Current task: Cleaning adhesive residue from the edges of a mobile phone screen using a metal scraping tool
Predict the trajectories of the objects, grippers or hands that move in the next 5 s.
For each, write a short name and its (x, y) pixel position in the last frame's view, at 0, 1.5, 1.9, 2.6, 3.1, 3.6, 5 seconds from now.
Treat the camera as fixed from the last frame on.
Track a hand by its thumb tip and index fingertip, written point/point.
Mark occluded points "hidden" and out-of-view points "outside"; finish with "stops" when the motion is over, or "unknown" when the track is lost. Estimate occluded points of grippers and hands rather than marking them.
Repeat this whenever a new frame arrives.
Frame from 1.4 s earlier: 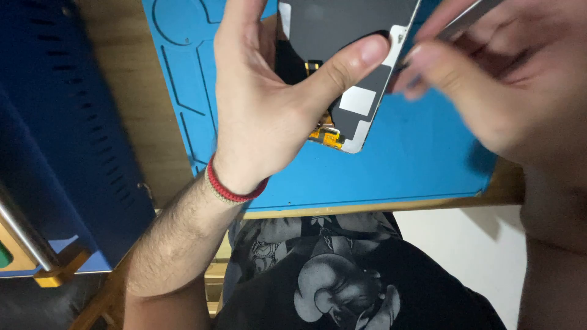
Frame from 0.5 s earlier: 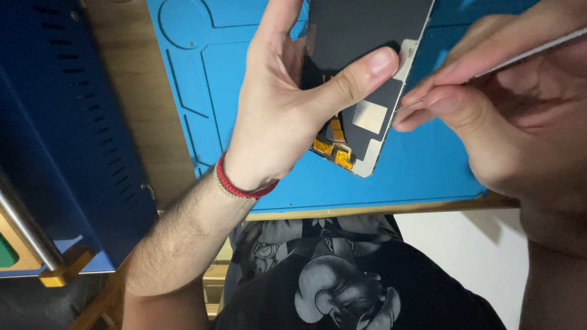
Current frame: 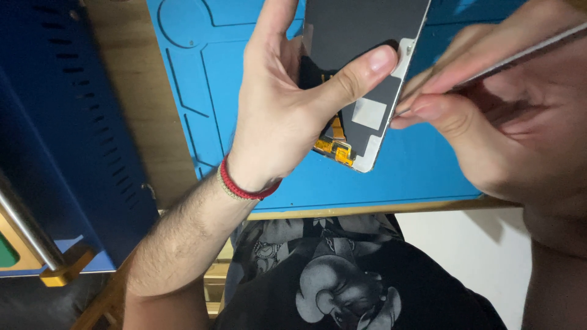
phone screen panel: (362, 39) (355, 33) (357, 32) (348, 21) (342, 23) (337, 20) (370, 45)
metal scalpel scraping tool: (500, 66) (504, 50) (497, 52) (519, 30) (483, 118) (450, 105) outside
left hand: (390, 61)/(352, 7) (381, 51)/(351, 0) (384, 51)/(350, 8) (379, 51)/outside (394, 66)/outside (386, 51)/outside (397, 88)/outside
right hand: (403, 97)/(433, 80) (435, 77)/(442, 61) (419, 78)/(428, 65) (461, 52)/(450, 43) (373, 101)/(399, 90) (386, 85)/(392, 76) (534, 27)/(531, 1)

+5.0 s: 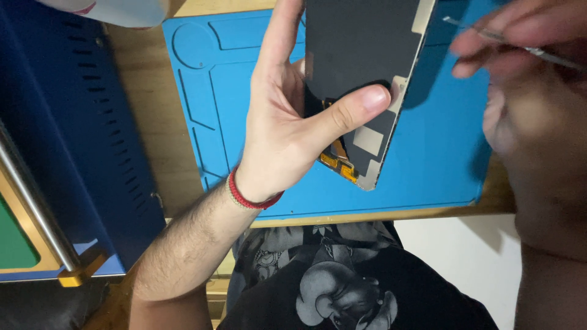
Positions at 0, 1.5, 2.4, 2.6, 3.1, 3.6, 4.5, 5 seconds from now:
metal scalpel scraping tool: (541, 53) (516, 56) (488, 37) (485, 37) (485, 35) (490, 34) (492, 36) (488, 40)
left hand: (381, 102)/outside (379, 89)/(368, 49) (378, 84)/(364, 46) (379, 85)/(363, 50) (377, 81)/(362, 46) (378, 83)/(366, 44) (377, 85)/(376, 51) (377, 85)/(376, 51)
right hand: (496, 50)/(494, 28) (443, 59)/(456, 55) (433, 53)/(438, 50) (418, 57)/(429, 62) (438, 52)/(438, 48) (444, 49)/(447, 44) (451, 48)/(445, 45) (437, 55)/(440, 53)

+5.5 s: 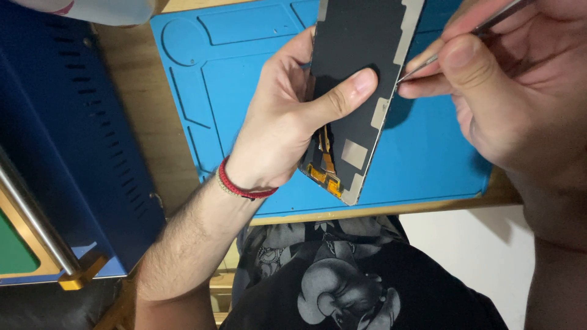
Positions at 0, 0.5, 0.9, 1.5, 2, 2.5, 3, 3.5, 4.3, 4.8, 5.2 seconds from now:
phone screen panel: (354, 72) (355, 70) (353, 70) (352, 70) (346, 64) (349, 68) (352, 71) (345, 65) (333, 55) (333, 53) (341, 62)
metal scalpel scraping tool: (486, 25) (487, 26) (488, 26) (476, 29) (478, 34) (441, 42) (439, 44) (499, 47) (490, 63) (482, 52) (447, 72)
left hand: (371, 82)/(369, 47) (369, 80)/(370, 46) (368, 80)/(369, 46) (367, 81)/(366, 45) (363, 72)/(359, 28) (365, 79)/(361, 39) (368, 82)/(364, 45) (362, 73)/(352, 33) (352, 64)/(337, 29) (354, 61)/(337, 27) (357, 71)/(345, 34)
right hand: (446, 37)/(443, 36) (449, 39)/(442, 38) (448, 40)/(445, 35) (435, 41)/(436, 42) (416, 57)/(415, 62) (452, 27)/(432, 23) (446, 31)/(429, 26) (423, 67)/(433, 57) (389, 75)/(406, 80) (396, 72)/(414, 71) (437, 51)/(438, 72)

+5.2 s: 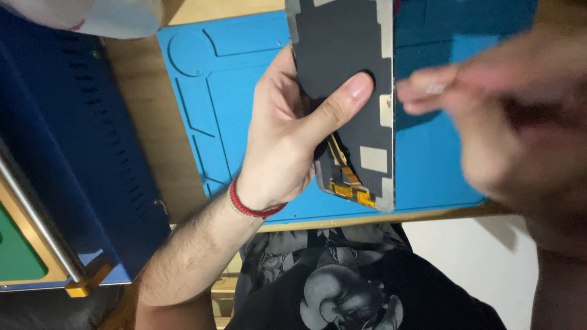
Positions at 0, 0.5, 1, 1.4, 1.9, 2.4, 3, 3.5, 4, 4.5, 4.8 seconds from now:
phone screen panel: (345, 77) (321, 80) (318, 77) (317, 73) (325, 75) (318, 78) (314, 75) (352, 95) stops
metal scalpel scraping tool: (449, 87) (441, 203) (436, 208) (431, 194) (451, 213) (434, 215) (452, 154) (517, 38) (503, 38) (515, 29) (499, 40)
left hand: (361, 87)/(349, 50) (336, 77)/(325, 42) (334, 72)/(320, 41) (334, 72)/(318, 42) (344, 74)/(329, 38) (338, 75)/(324, 35) (335, 72)/(316, 37) (376, 104)/(360, 46) (380, 100)/(352, 50) (376, 101)/(363, 54) (375, 97)/(361, 53)
right hand: (439, 67)/(441, 87) (416, 178)/(404, 134) (413, 167)/(407, 128) (401, 144)/(402, 116) (417, 150)/(411, 117) (403, 156)/(397, 172) (404, 136)/(394, 100) (444, 68)/(471, 36) (428, 84)/(443, 51) (453, 63)/(467, 35) (417, 74)/(443, 57)

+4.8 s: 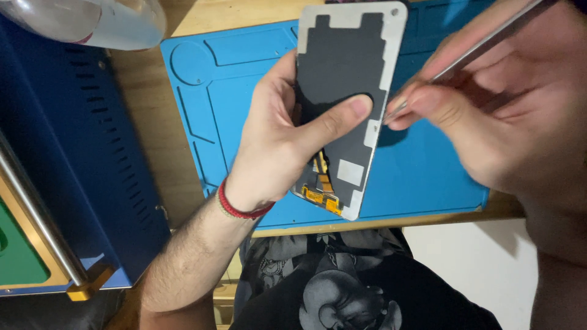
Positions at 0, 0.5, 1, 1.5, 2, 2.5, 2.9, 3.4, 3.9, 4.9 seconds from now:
phone screen panel: (342, 104) (343, 105) (342, 105) (334, 96) (326, 92) stops
metal scalpel scraping tool: (477, 51) (482, 45) (472, 47) (477, 47) (474, 45) (467, 48) (468, 53) (469, 49) (468, 50) (457, 56)
left hand: (362, 105)/(350, 64) (363, 106)/(352, 74) (363, 106)/(355, 66) (361, 101)/(337, 55) (355, 94)/(326, 53) (361, 98)/(335, 53) (361, 98)/(332, 53) (362, 99)/(336, 54) (362, 99)/(336, 57) (357, 95)/(334, 56)
right hand: (403, 83)/(425, 67) (423, 65)/(430, 52) (411, 73)/(431, 59) (420, 73)/(437, 55) (420, 65)/(421, 65) (413, 78)/(431, 54) (414, 79)/(428, 66) (414, 70)/(435, 54) (417, 68)/(430, 55) (398, 83)/(415, 65)

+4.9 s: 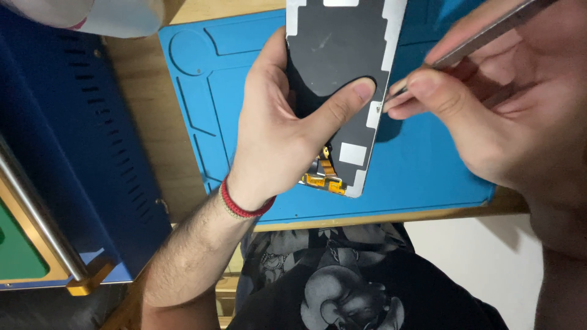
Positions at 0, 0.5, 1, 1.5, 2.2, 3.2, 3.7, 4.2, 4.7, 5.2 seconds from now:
phone screen panel: (336, 81) (338, 82) (315, 70) (307, 61) (306, 70) (195, 66) (258, 49) outside (312, 9) (318, 13)
metal scalpel scraping tool: (475, 43) (475, 32) (434, 63) (436, 79) (429, 81) (437, 60) (445, 67) (525, 39) (503, 59) (485, 63)
left hand: (366, 85)/(342, 43) (369, 87)/(341, 46) (347, 66)/(312, 23) (332, 56)/(301, 23) (331, 61)/(293, 27) (230, 76)/(130, 22) (310, 79)/(208, 2) (374, 98)/outside (378, 102)/outside (380, 100)/outside
right hand: (410, 72)/(429, 54) (420, 54)/(445, 37) (368, 120)/(381, 98) (365, 141)/(378, 120) (363, 151)/(376, 140) (382, 119)/(395, 105) (376, 141)/(380, 127) (452, 65)/(446, 62) (416, 92)/(431, 85) (404, 98)/(419, 92)

